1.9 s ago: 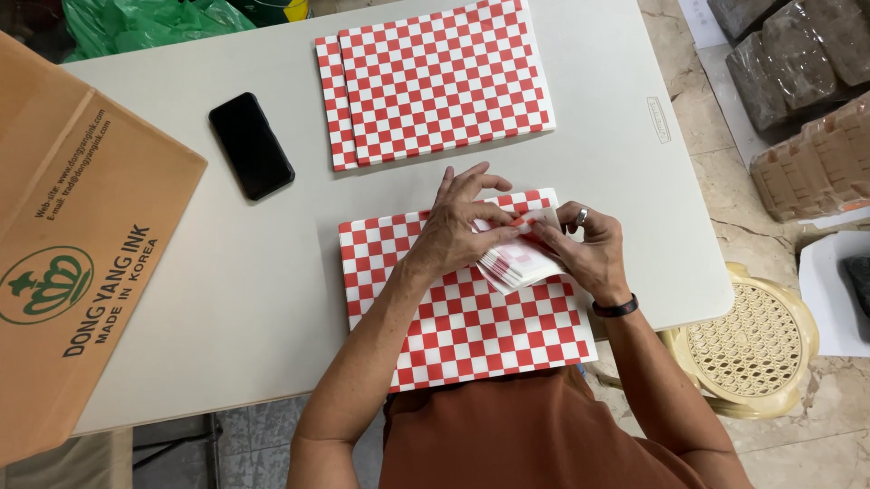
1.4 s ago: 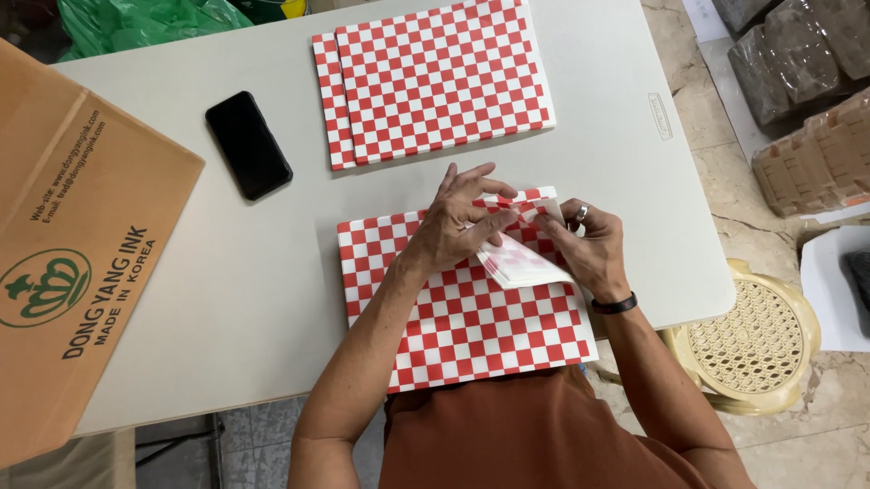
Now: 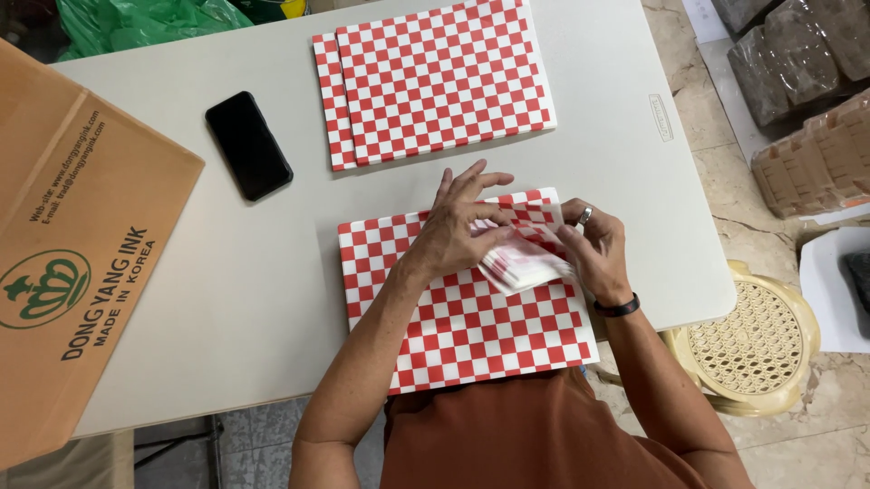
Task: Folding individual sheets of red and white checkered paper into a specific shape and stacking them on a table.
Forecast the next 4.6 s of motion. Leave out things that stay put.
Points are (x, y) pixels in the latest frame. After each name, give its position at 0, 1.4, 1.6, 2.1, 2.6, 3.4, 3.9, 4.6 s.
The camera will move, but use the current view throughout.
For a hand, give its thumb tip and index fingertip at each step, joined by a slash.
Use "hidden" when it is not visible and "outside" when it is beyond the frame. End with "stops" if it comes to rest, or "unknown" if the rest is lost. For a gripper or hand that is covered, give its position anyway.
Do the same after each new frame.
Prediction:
left hand: (514, 235)/(511, 227) (515, 228)/(498, 243) (517, 236)/(497, 241) (519, 240)/(509, 225) (520, 227)/(503, 228) (516, 222)/(502, 240) (521, 233)/(515, 219) (514, 231)/(508, 228)
right hand: (554, 224)/(544, 226) (549, 217)/(548, 224) (547, 215)/(549, 226) (535, 224)/(544, 231) (539, 221)/(545, 229) (545, 218)/(548, 232) (537, 228)/(546, 235) (543, 213)/(538, 210)

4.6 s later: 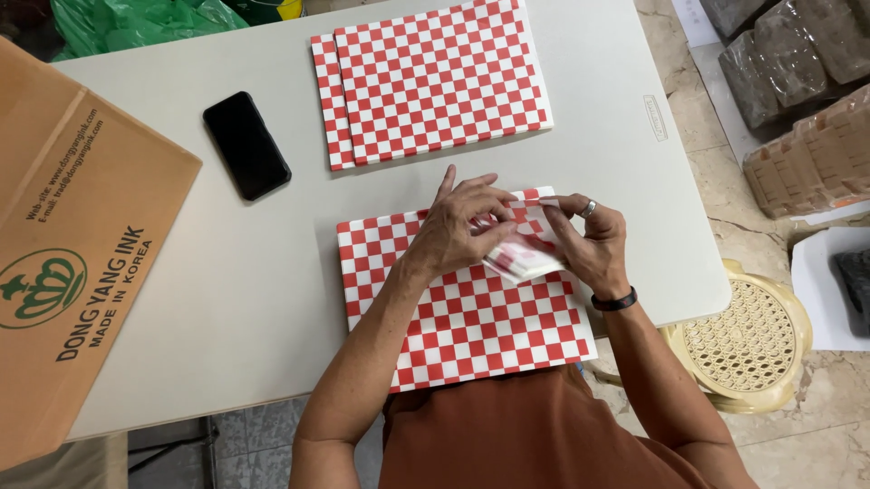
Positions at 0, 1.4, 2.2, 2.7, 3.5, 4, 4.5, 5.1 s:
left hand: (514, 228)/(507, 225) (494, 221)/(503, 229) (513, 225)/(501, 227) stops
right hand: (542, 210)/(537, 207) (585, 187)/(575, 164) (548, 202)/(557, 176) (547, 210)/(556, 195) (542, 229)/(537, 225) (553, 228)/(564, 227) (544, 225)/(550, 226) (550, 206)/(552, 179)

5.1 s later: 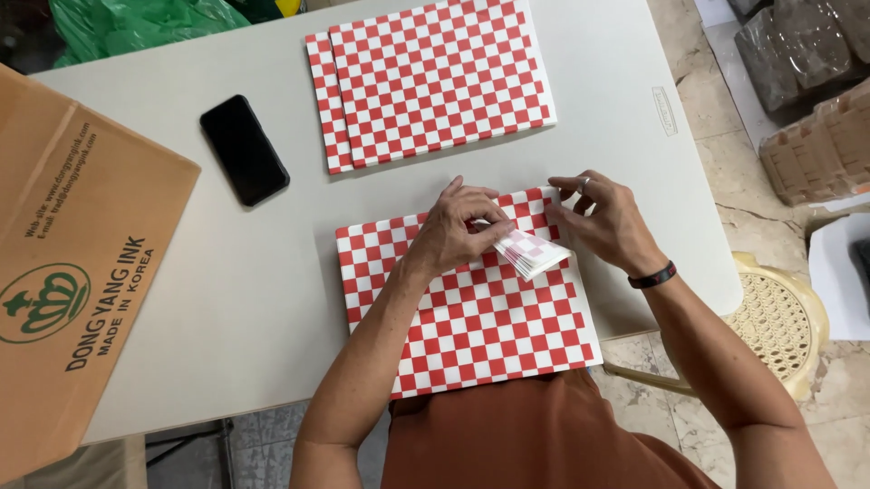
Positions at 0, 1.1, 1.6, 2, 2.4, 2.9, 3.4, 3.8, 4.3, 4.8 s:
left hand: (510, 228)/(501, 231) (513, 230)/(503, 233) (512, 228)/(506, 230) (502, 212)/(498, 232) (512, 224)/(499, 229) (512, 227)/(504, 219) (512, 221)/(500, 234) (513, 225)/(501, 227) (500, 207)/(495, 237) (507, 220)/(498, 207)
right hand: (550, 209)/(552, 181) (547, 232)/(549, 229) (555, 198)/(558, 171) (568, 213)/(548, 194) (562, 227)/(536, 203) (600, 208)/(577, 184) (574, 227)/(550, 190) (574, 243)/(541, 200) (580, 233)/(556, 187) (613, 228)/(583, 180)

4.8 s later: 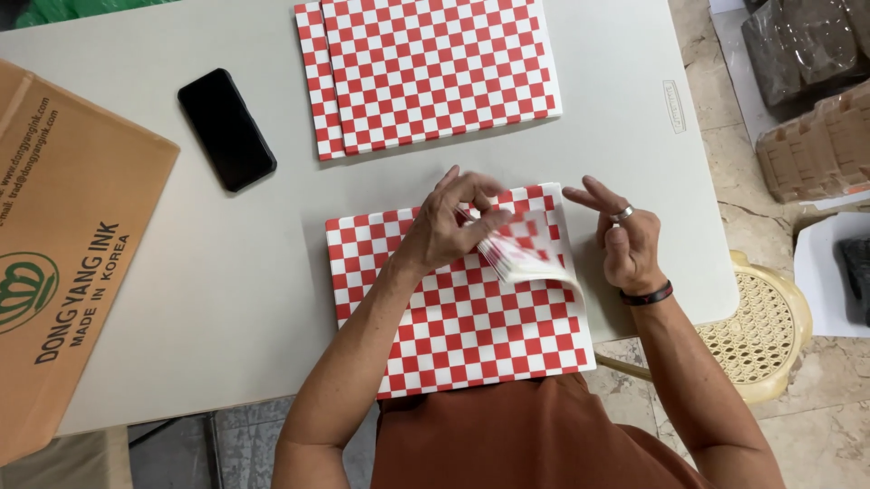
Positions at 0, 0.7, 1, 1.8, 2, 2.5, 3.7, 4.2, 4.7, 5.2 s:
left hand: (509, 219)/(499, 204) (511, 211)/(492, 222) (515, 219)/(491, 225) (515, 215)/(490, 228) (517, 219)/(493, 223) (500, 197)/(490, 227) (516, 222)/(497, 194) (514, 219)/(493, 224) (514, 213)/(488, 222) (512, 211)/(497, 187)
right hand: (619, 231)/(590, 178) (604, 240)/(576, 186) (582, 241)/(555, 194) (585, 230)/(559, 188) (585, 239)/(552, 194) (600, 233)/(571, 183) (607, 234)/(583, 182) (577, 244)/(548, 196) (586, 238)/(563, 186) (598, 240)/(579, 188)

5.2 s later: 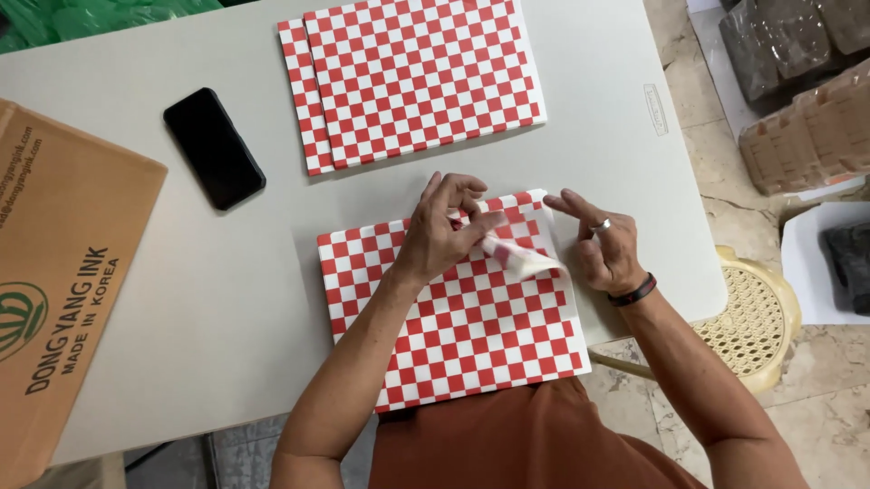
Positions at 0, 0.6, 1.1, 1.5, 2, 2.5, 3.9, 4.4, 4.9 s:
left hand: (502, 220)/(486, 197) (507, 227)/(487, 210) (505, 222)/(480, 230) (498, 210)/(482, 237) (506, 226)/(488, 227) (504, 233)/(496, 224) (503, 231)/(493, 217) (500, 218)/(479, 232) (502, 218)/(488, 210)
right hand: (588, 245)/(567, 194) (588, 244)/(561, 193) (571, 249)/(542, 202) (589, 230)/(559, 188) (575, 248)/(544, 202) (592, 237)/(569, 188) (584, 245)/(549, 193) (575, 235)/(550, 191) (599, 230)/(568, 185)

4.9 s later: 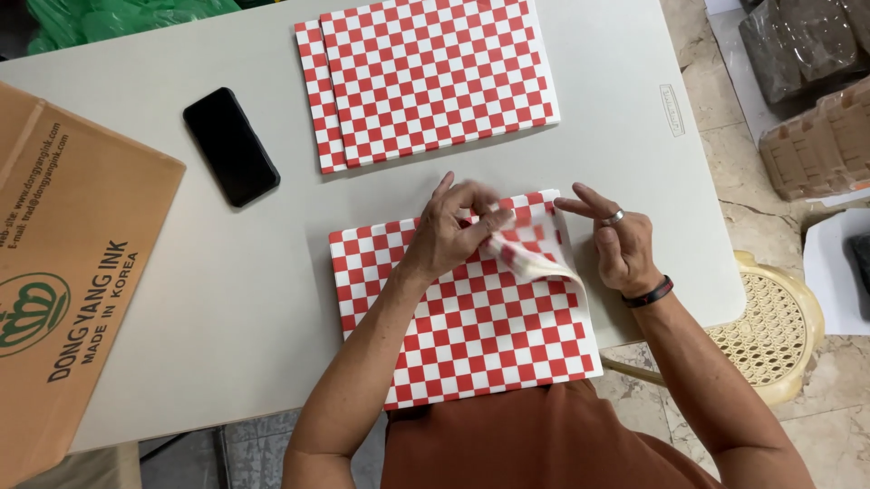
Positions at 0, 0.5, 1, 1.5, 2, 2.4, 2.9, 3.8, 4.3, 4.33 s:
left hand: (512, 217)/(498, 209) (514, 224)/(492, 231) (504, 207)/(492, 236) (513, 226)/(492, 231) (514, 222)/(487, 230) (513, 231)/(500, 194) (515, 222)/(493, 232) (516, 223)/(493, 232) (512, 224)/(508, 198) (510, 224)/(508, 198)
right hand: (611, 230)/(579, 185) (581, 245)/(550, 202) (605, 233)/(576, 188) (587, 255)/(548, 205) (586, 241)/(556, 193) (596, 247)/(564, 195) (583, 243)/(556, 194) (583, 245)/(556, 197) (596, 249)/(578, 189) (598, 246)/(578, 188)

